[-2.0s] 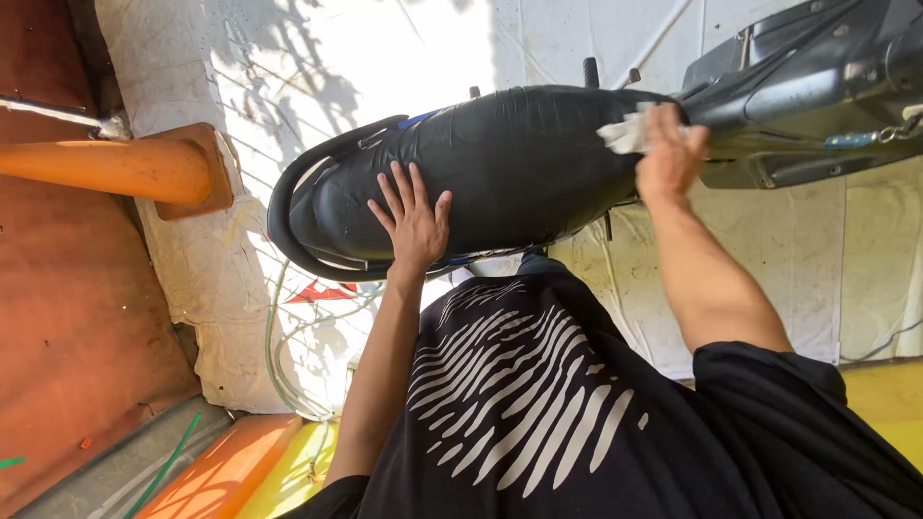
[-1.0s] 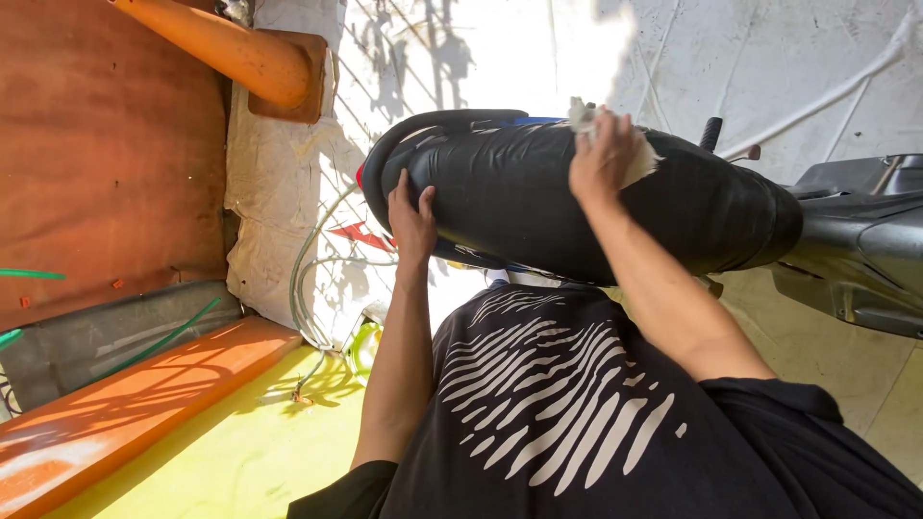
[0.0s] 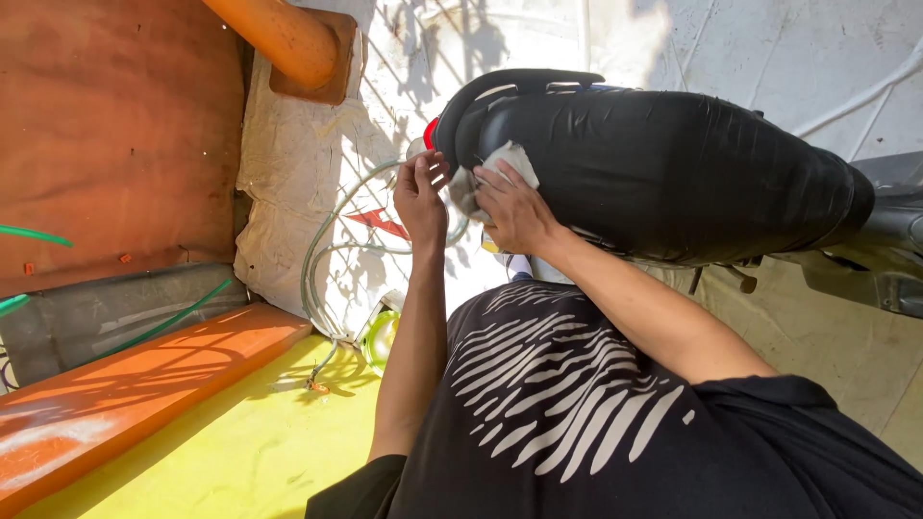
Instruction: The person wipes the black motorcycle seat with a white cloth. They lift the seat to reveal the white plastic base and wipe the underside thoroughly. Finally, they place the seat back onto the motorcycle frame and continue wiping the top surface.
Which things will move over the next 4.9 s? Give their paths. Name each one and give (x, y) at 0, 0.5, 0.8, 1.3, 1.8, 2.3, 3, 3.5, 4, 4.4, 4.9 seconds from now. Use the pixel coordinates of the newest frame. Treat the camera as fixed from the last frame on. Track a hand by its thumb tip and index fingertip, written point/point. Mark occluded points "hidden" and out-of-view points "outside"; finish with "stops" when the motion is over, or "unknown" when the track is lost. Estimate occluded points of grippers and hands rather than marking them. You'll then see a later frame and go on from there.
white cloth: (493, 173) (742, 275) (756, 214) (711, 217) (594, 175) (659, 86) (627, 58) (659, 226) (852, 239) (607, 196) (663, 104)
left hand: (419, 159)/(433, 150) (534, 167)/(540, 164) (548, 166)/(557, 162) (566, 168)/(573, 157) (558, 146)/(564, 128) (508, 147)/(512, 131) (497, 152)/(507, 135) (504, 144)/(519, 129) (562, 144)/(561, 130) (567, 154)/(572, 130) (553, 151)/(546, 129)
right hand: (485, 220)/(480, 200) (737, 297)/(732, 285) (718, 211)/(763, 205) (745, 236)/(738, 210) (566, 191)/(563, 166) (646, 107)/(654, 89) (624, 76)/(625, 70) (663, 273)/(632, 258) (837, 233)/(853, 227) (610, 200)/(586, 197) (658, 108)/(658, 93)

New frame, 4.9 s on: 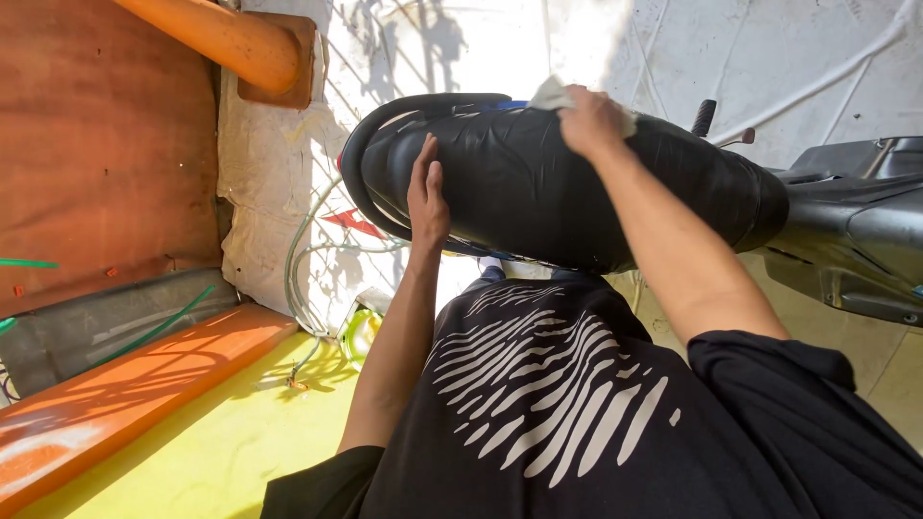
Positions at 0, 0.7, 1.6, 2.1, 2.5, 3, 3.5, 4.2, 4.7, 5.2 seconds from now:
white cloth: (571, 104) (590, 240) (561, 209) (598, 177) (584, 184) (570, 189) (580, 170) (489, 171) (503, 93) (536, 225)
left hand: (436, 163)/(436, 140) (495, 191)/(489, 162) (508, 179)/(522, 157) (503, 174)/(512, 147) (491, 178)/(499, 153) (536, 195)/(504, 159) (490, 186)/(467, 148) (408, 159)/(427, 152) (393, 151)/(425, 147) (388, 158)/(412, 151)
right hand: (566, 109)/(566, 93) (601, 273)/(579, 262) (574, 210)/(599, 176) (557, 217)/(586, 166) (596, 188)/(582, 162) (563, 217)/(578, 161) (559, 190)/(581, 145) (483, 183)/(467, 163) (514, 100)/(503, 90) (533, 243)/(517, 243)

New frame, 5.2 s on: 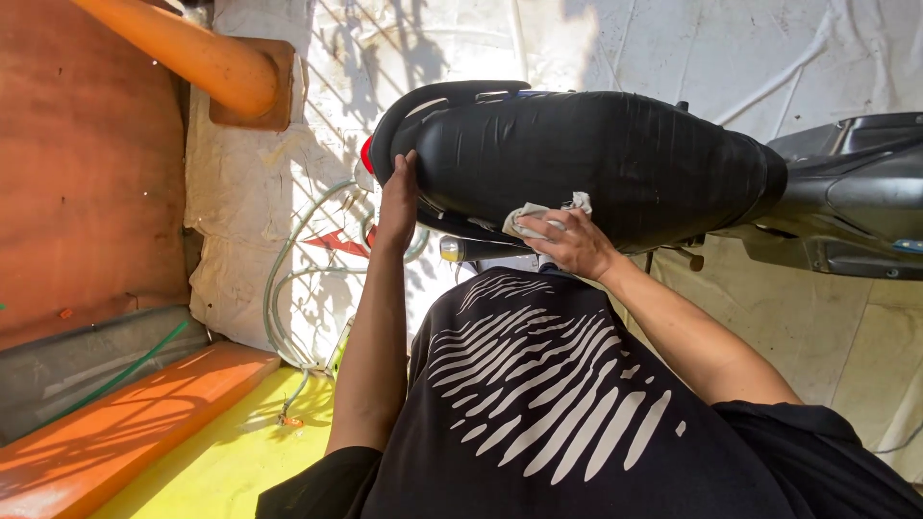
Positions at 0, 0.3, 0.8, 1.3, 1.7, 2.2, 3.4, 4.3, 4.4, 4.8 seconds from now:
white cloth: (542, 218) (645, 222) (574, 170) (695, 172) (722, 145) (638, 133) (718, 127) (507, 92) (462, 131) (609, 235)
left hand: (397, 151)/(415, 146) (444, 172)/(415, 147) (511, 152)/(492, 111) (517, 152)/(498, 110) (519, 153)/(500, 109) (520, 154)/(501, 114) (519, 155)/(505, 117) (444, 135)/(440, 111) (441, 117)/(444, 110) (440, 112)/(454, 112)
right hand: (540, 235)/(524, 236) (661, 243)/(650, 237) (571, 198)/(562, 187) (718, 161)/(721, 142) (726, 134)/(757, 105) (642, 123)/(641, 99) (705, 139)/(707, 130) (504, 124)/(496, 101) (466, 161)/(457, 151) (617, 246)/(612, 245)

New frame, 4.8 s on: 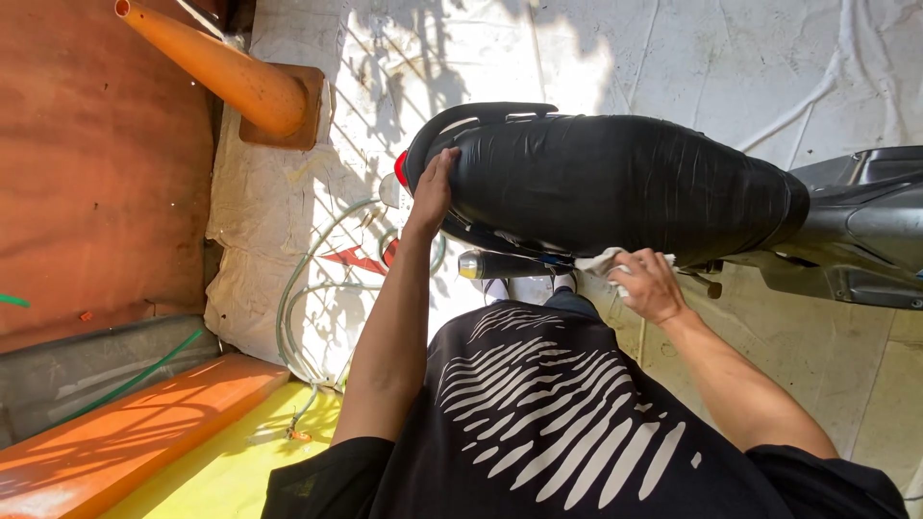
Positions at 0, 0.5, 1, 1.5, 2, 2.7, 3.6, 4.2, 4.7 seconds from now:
white cloth: (611, 265) (530, 176) (562, 176) (677, 129) (588, 196) (634, 195) (446, 148) (605, 164) (560, 115)
left hand: (446, 149)/(460, 148) (450, 158)/(460, 153) (612, 215)/(561, 143) (555, 120)/(569, 100) (505, 166)/(479, 135) (576, 195)/(572, 193) (371, 182)/(387, 194) (526, 160)/(529, 140) (427, 165)/(407, 160)
right hand: (620, 277)/(615, 275) (546, 172)/(541, 170) (607, 144)/(596, 144) (802, 83)/(797, 82) (690, 165)/(711, 146) (610, 223)/(669, 194) (423, 176)/(419, 168) (637, 144)/(634, 125) (519, 129)/(518, 121)

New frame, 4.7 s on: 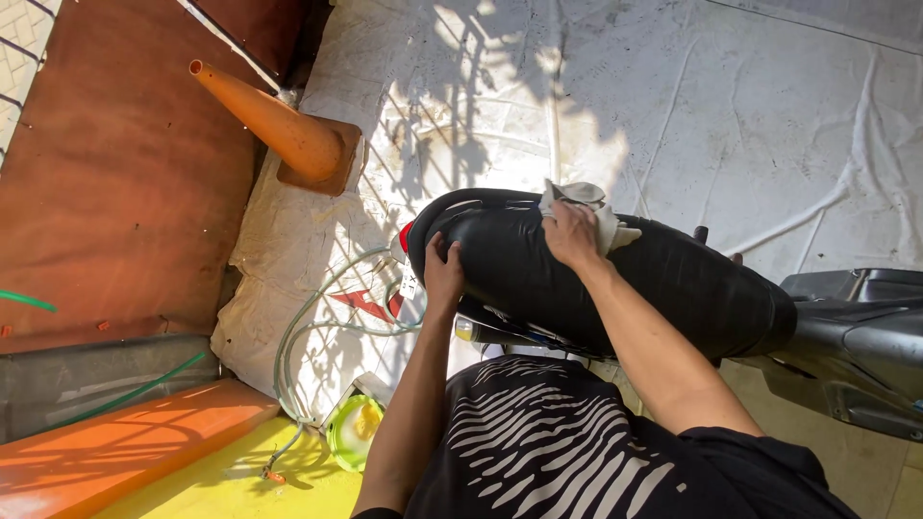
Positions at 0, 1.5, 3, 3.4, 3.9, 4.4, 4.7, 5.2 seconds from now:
white cloth: (588, 213) (640, 261) (554, 316) (776, 370) (610, 264) (572, 232) (554, 286) (552, 225)
left hand: (458, 242)/(440, 233) (472, 258)/(452, 231) (454, 244)/(430, 227) (562, 261)/(536, 222) (596, 291)/(598, 252) (523, 245)/(498, 215) (456, 235)/(434, 204) (420, 235)/(404, 219)
right hand: (549, 219)/(549, 210) (619, 273)/(637, 257) (539, 330)/(543, 333) (782, 378)/(792, 365) (611, 282)/(610, 263) (566, 252)/(563, 234) (563, 287)/(543, 268) (514, 233)/(511, 200)

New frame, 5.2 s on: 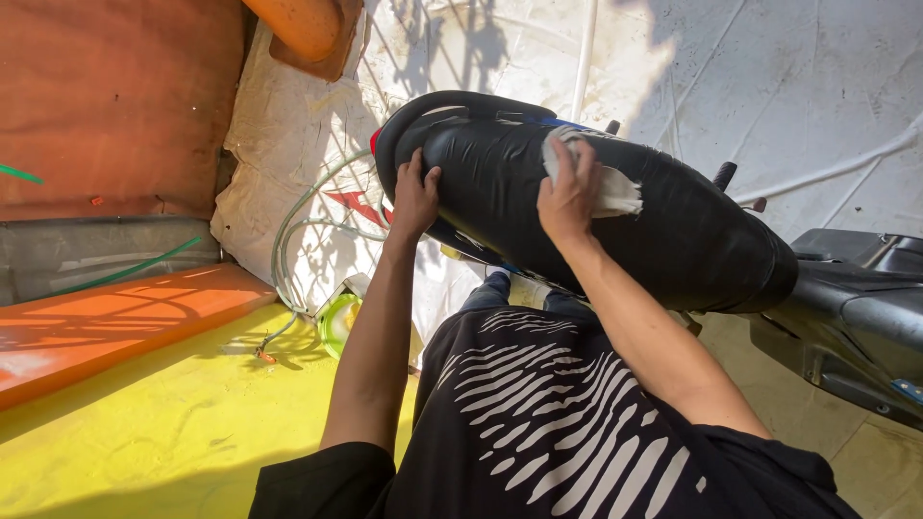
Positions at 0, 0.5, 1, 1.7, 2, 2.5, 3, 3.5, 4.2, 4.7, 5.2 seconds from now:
white cloth: (591, 173) (488, 129) (473, 167) (690, 187) (707, 200) (494, 104) (736, 205) (787, 256) (690, 271) (718, 222) (545, 171)
left hand: (438, 170)/(420, 149) (414, 151)/(428, 149) (400, 143)/(426, 144) (477, 180)/(445, 140) (518, 196)/(487, 145) (526, 186)/(494, 139) (558, 165)/(517, 136) (631, 238)/(640, 187) (569, 219)/(574, 177) (493, 159)/(469, 122) (462, 130)/(466, 124)
right hand: (545, 178)/(548, 139) (493, 126)/(475, 100) (489, 178)/(465, 161) (681, 211)/(671, 185) (671, 173)/(674, 158) (503, 123)/(484, 115) (751, 196)/(728, 187) (809, 251)/(796, 231) (699, 278)/(700, 277) (726, 224)/(759, 189) (564, 173)/(543, 141)

